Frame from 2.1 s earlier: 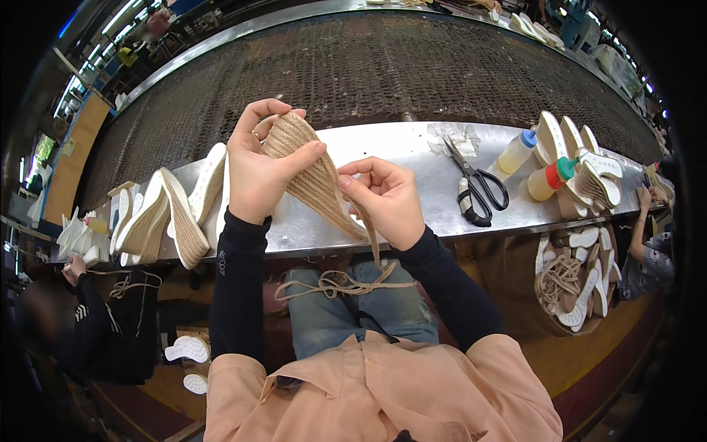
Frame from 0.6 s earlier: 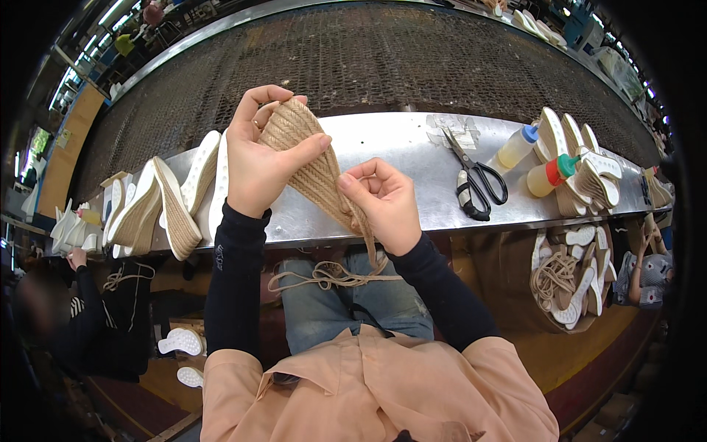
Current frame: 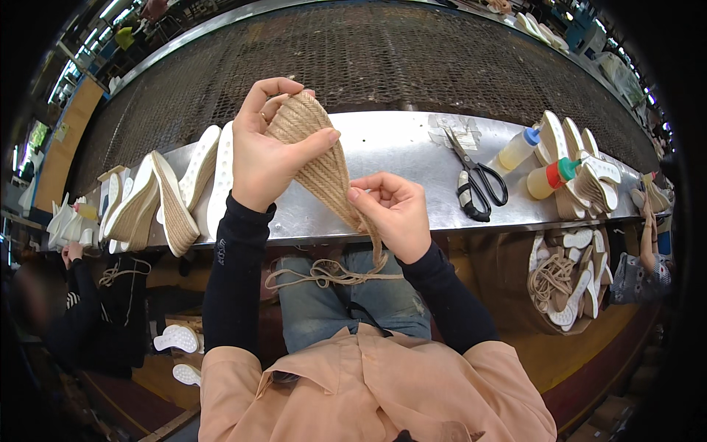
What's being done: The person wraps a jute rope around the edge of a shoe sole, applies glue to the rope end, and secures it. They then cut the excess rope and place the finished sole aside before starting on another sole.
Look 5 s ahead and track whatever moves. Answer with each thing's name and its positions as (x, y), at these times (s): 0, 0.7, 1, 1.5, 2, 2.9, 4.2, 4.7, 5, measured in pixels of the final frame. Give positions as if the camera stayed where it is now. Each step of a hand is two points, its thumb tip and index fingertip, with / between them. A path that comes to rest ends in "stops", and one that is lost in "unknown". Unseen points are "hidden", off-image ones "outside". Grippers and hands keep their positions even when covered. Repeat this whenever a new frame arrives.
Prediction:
white wedge sole with jute-wrapped sides: (317, 167) (319, 168) (316, 156) (315, 153) (330, 212) (342, 237) (353, 155) (340, 157) (341, 157)
braided jute rope: (336, 273) (333, 275) (335, 276) (337, 275) (360, 279) (363, 283) (338, 276) stops
left hand: (335, 133)/(303, 89) (337, 133)/(304, 89) (320, 109)/(297, 77) (302, 146)/(298, 100) (324, 253)/(308, 181) (293, 283)/(283, 239) (379, 181)/(321, 93) (369, 177)/(308, 100) (369, 176)/(309, 100)
right hand: (351, 192)/(349, 191) (358, 201)/(358, 203) (351, 192)/(353, 196) (351, 190)/(351, 193) (366, 219)/(370, 212) (383, 246)/(393, 239) (377, 199)/(378, 202) (380, 213)/(378, 210) (378, 211)/(378, 210)

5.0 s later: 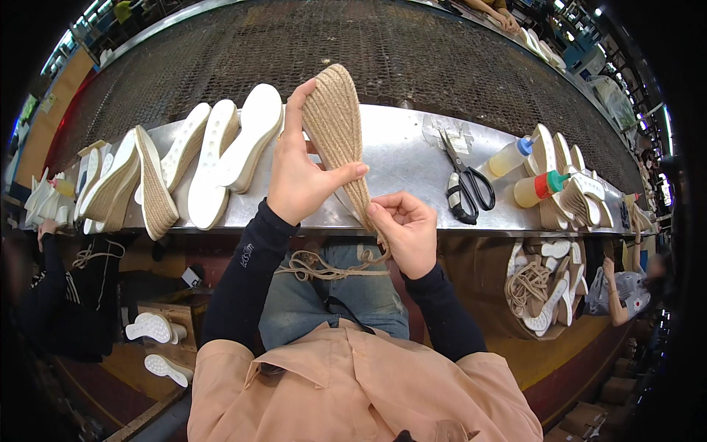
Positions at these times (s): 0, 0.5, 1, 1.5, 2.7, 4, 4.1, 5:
white wedge sole with jute-wrapped sides: (339, 146) (338, 144) (337, 140) (331, 143) (316, 171) (312, 165) (313, 165) (309, 170)
braided jute rope: (324, 269) (323, 269) (320, 270) (320, 266) (350, 265) (351, 270) (351, 269) (349, 263)
left hand: (367, 169)/(314, 83) (365, 166)/(314, 83) (360, 154)/(313, 80) (356, 159)/(300, 84) (360, 211)/(301, 161) (358, 211)/(302, 161) stops
right hand: (371, 206)/(370, 204) (369, 201)/(371, 203) (372, 203)/(370, 199) (368, 208)/(372, 201) (380, 220)/(382, 214) (379, 221)/(379, 219) (377, 219)/(379, 218) (372, 211)/(374, 217)

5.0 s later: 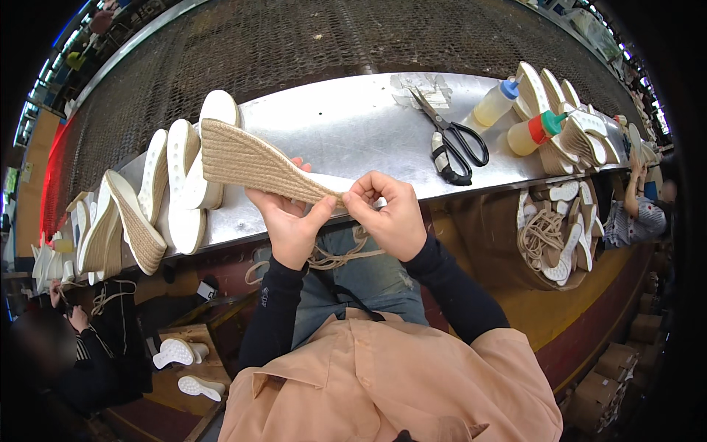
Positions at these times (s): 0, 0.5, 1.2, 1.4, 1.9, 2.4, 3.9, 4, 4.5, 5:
white wedge sole with jute-wrapped sides: (271, 170) (272, 167) (273, 167) (271, 168) (263, 197) (252, 278) (333, 186) stops
braided jute rope: (335, 259) (336, 258) (331, 257) (331, 256) (343, 254) (367, 268) (337, 254) (339, 254) (346, 261) (348, 260)
left hand: (329, 199)/(264, 162) (331, 194)/(268, 160) (327, 191)/(266, 157) (332, 199)/(264, 161) (341, 233)/(262, 160) (322, 271)/(268, 197) (361, 205)/(346, 190) (360, 204)/(345, 190) (368, 208)/(339, 191) (371, 210)/(338, 193)
right hand: (347, 198)/(352, 202) (344, 188)/(358, 200) (349, 191)/(357, 194) (348, 194)/(360, 199) (350, 228)/(371, 225) (351, 269)/(377, 267) (377, 206)/(379, 205) (386, 211)/(387, 210) (402, 225)/(402, 217) (396, 224)/(395, 217)

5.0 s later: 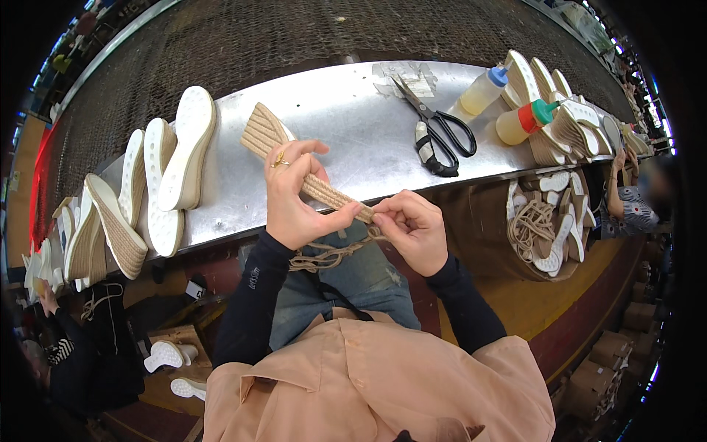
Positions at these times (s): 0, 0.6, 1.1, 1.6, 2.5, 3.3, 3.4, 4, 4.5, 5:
white wedge sole with jute-wrapped sides: (313, 185) (315, 181) (305, 209) (300, 222) (391, 221) (362, 229) (359, 228) (337, 231) (312, 254) (272, 263)
braided jute rope: (329, 257) (322, 263) (306, 277) (324, 278) (379, 281) (402, 249) (398, 250) (389, 231) (393, 189) (341, 261)
left hand: (352, 205)/(316, 188) (315, 171)/(317, 148) (299, 221)/(299, 211) (312, 236)/(300, 236) (375, 254)/(431, 193) (331, 255)/(406, 181) (342, 256)/(405, 184) (333, 279)/(390, 185) (299, 313)/(365, 203) (325, 269)/(335, 223)
right hand: (378, 218)/(377, 212) (356, 221)/(359, 206) (368, 258)/(361, 250) (385, 305)/(370, 300) (414, 241)/(426, 205) (384, 217)/(444, 195) (392, 213)/(453, 186) (377, 208)/(426, 183) (337, 237)/(387, 213) (306, 228)/(366, 192)

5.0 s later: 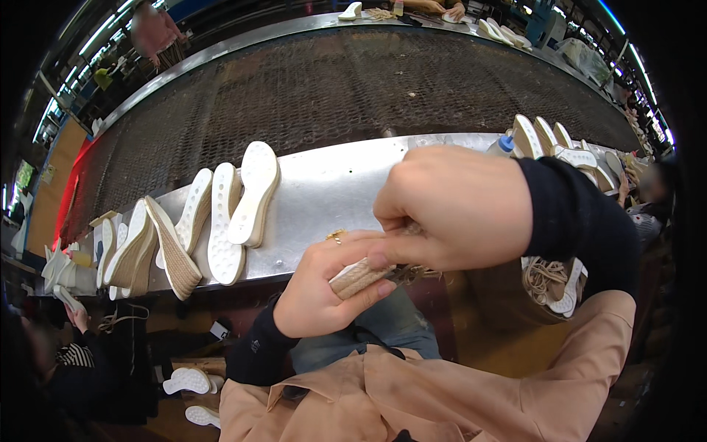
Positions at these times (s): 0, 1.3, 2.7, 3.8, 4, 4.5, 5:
white wedge sole with jute-wrapped sides: (356, 278) (308, 232) (290, 207) (302, 206) (302, 207) (310, 218) (321, 223)
braided jute rope: (409, 272) (388, 277) (387, 289) (385, 281) stops
left hand: (389, 287)/(398, 254) (327, 256)/(310, 210) (322, 213)/(296, 187) (299, 187)/(282, 171) (302, 190)/(282, 169) (301, 207)/(261, 169) (309, 214)/(269, 184)
right hand: (387, 250)/(424, 229) (336, 229)/(348, 246) (320, 220)/(328, 231) (326, 211)/(322, 205) (325, 213)/(322, 206) (331, 219)/(332, 219) (329, 220)/(327, 218)

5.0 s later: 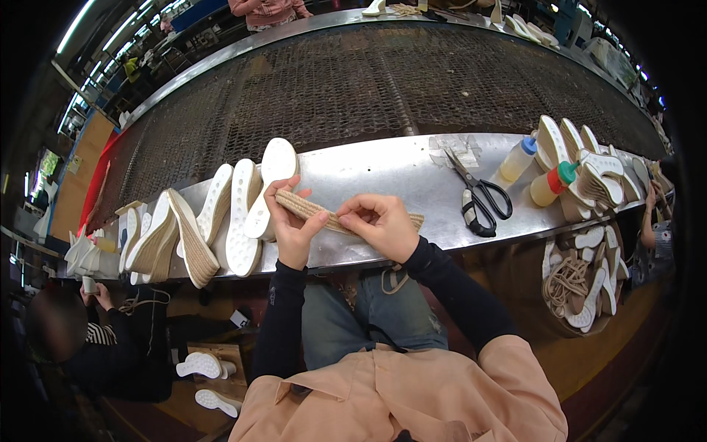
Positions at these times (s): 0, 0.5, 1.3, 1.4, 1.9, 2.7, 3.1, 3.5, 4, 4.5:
white wedge sole with jute-wrapped sides: (335, 221) (339, 237) (268, 208) (189, 189) (117, 243) (319, 253) (337, 240) stops
braided jute rope: (393, 278) (394, 280) (382, 284) (364, 282) (410, 290) (324, 285) (404, 319) (393, 314) stops
left hand: (323, 212)/(286, 181) (328, 231)/(288, 201) (268, 236)/(184, 241) (174, 225)/(96, 258) (101, 257)/(72, 278) (309, 258)/(249, 209) (319, 237)/(282, 206) (323, 234)/(285, 209) (331, 236)/(294, 211) (328, 238)/(297, 218)
right hand: (342, 219)/(340, 216) (350, 236)/(365, 236) (426, 316)/(425, 302) (432, 319)/(434, 307) (510, 293)/(510, 287) (343, 301)/(346, 275) (345, 243)/(350, 241) (340, 236)/(347, 240) (343, 234)/(349, 237) (345, 237)/(352, 237)

